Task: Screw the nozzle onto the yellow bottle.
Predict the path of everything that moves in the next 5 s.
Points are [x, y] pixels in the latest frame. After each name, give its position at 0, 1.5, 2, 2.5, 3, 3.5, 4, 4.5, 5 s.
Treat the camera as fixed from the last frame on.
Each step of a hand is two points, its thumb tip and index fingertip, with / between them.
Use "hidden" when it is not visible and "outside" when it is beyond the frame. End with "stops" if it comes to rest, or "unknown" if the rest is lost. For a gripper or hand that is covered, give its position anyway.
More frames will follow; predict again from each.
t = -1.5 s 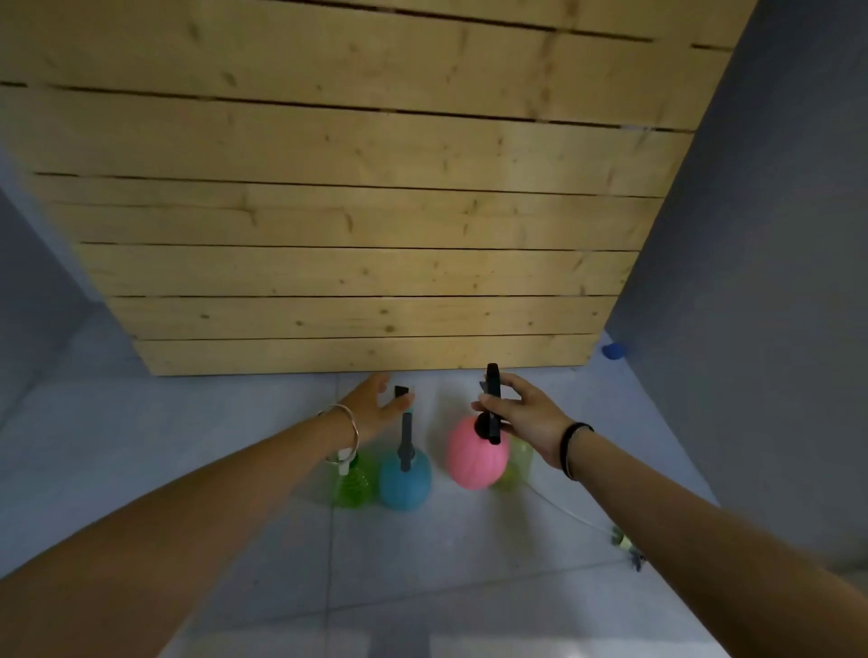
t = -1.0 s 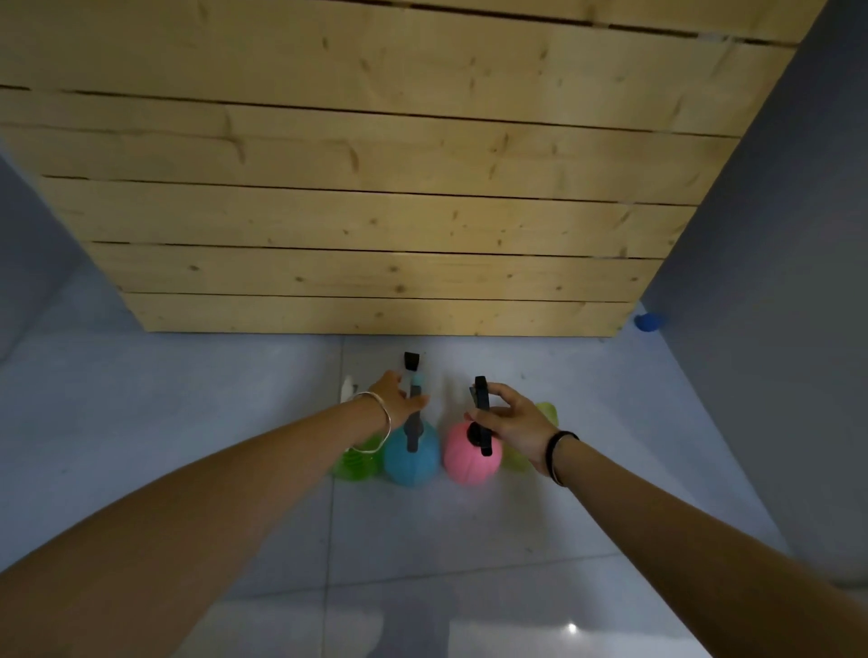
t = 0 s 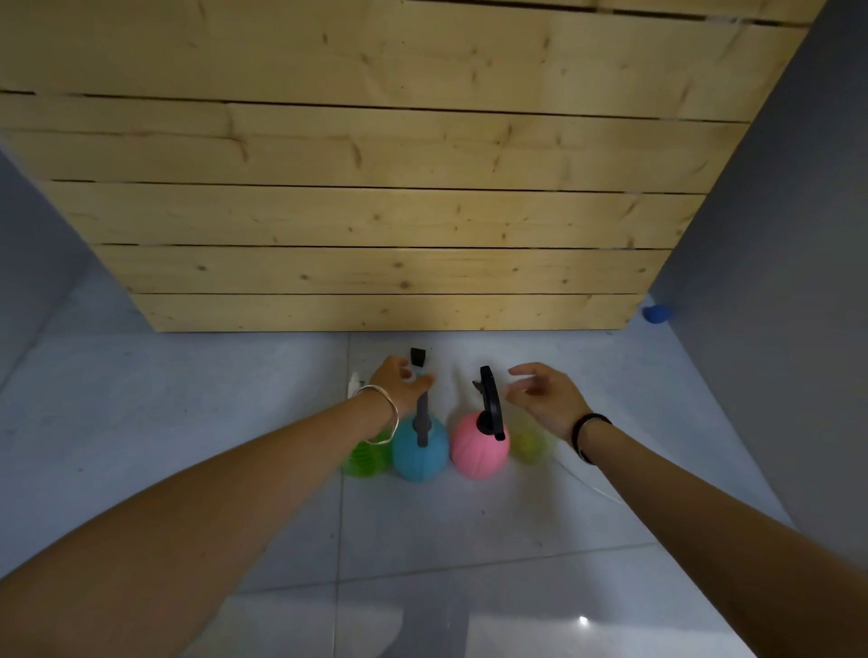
translucent yellow bottle: [528, 438] [596, 471] [583, 469] [634, 439] [606, 417] [534, 399] [545, 399] [547, 398] [653, 432]
gray and green spray nozzle with tube: [662, 525] [662, 525] [668, 517] [811, 466] outside outside outside outside outside
left hand: [431, 372]/[408, 360] [625, 501]/[598, 444] [617, 494]/[591, 448] [675, 473]/[644, 410] [677, 490]/[605, 375] [577, 481]/[526, 353] [583, 481]/[532, 356] [586, 482]/[546, 354] [727, 539]/[679, 361]
right hand: [505, 394]/[508, 375] [689, 509]/[703, 530] [647, 500]/[673, 520] [779, 457]/[792, 456] outside outside outside outside outside

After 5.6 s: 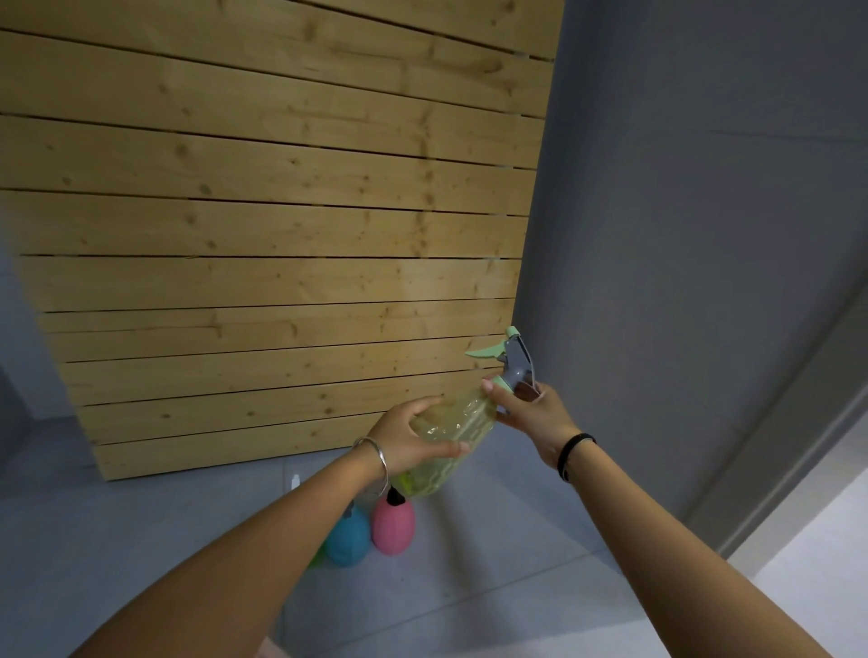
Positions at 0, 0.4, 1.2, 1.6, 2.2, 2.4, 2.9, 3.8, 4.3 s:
translucent yellow bottle: [445, 437] [445, 406] [459, 395] [454, 392] [460, 401] [457, 399] [451, 399] [439, 403] [438, 396]
gray and green spray nozzle with tube: [514, 362] [514, 358] [549, 354] [548, 355] [548, 355] [545, 351] [541, 362] [525, 356] [527, 356]
left hand: [472, 450]/[453, 398] [463, 435]/[437, 369] [448, 385]/[425, 381] [436, 372]/[422, 366] [451, 388]/[439, 391] [434, 377]/[416, 380] [438, 384]/[430, 388] [417, 368]/[406, 376] [407, 363]/[406, 361]
right hand: [481, 383]/[481, 380] [482, 376]/[486, 374] [521, 361]/[516, 370] [517, 361]/[514, 369] [518, 362]/[513, 367] [515, 363]/[508, 363] [510, 366]/[506, 369] [495, 367]/[493, 372] [496, 365]/[487, 367]

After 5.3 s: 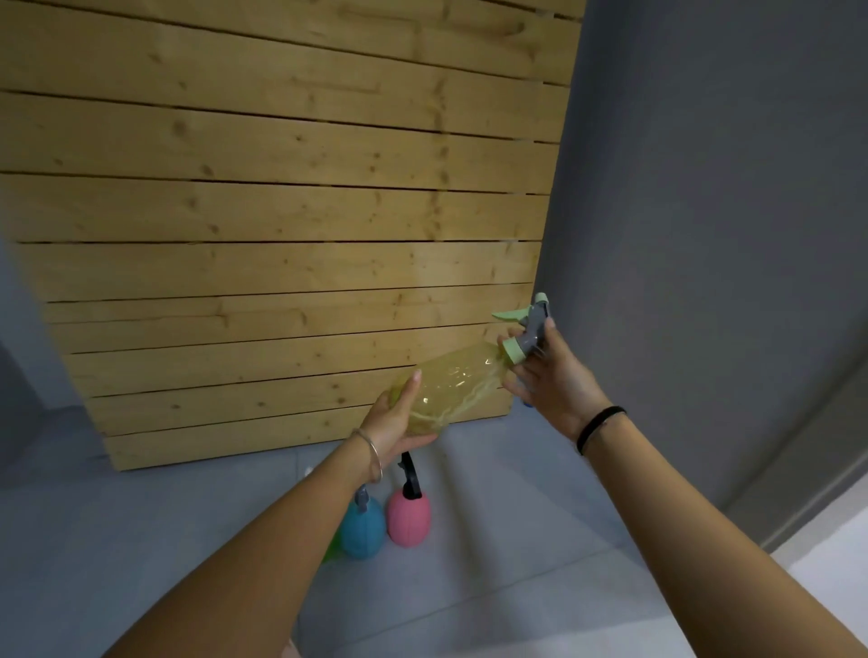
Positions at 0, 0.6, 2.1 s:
translucent yellow bottle: [449, 387] [465, 463] [446, 489]
gray and green spray nozzle with tube: [530, 327] [474, 418] [456, 448]
left hand: [423, 370]/[425, 383] [411, 429]/[384, 441] [407, 443]/[400, 466]
right hand: [539, 317]/[503, 328] [465, 428]/[465, 436] [450, 459]/[461, 448]

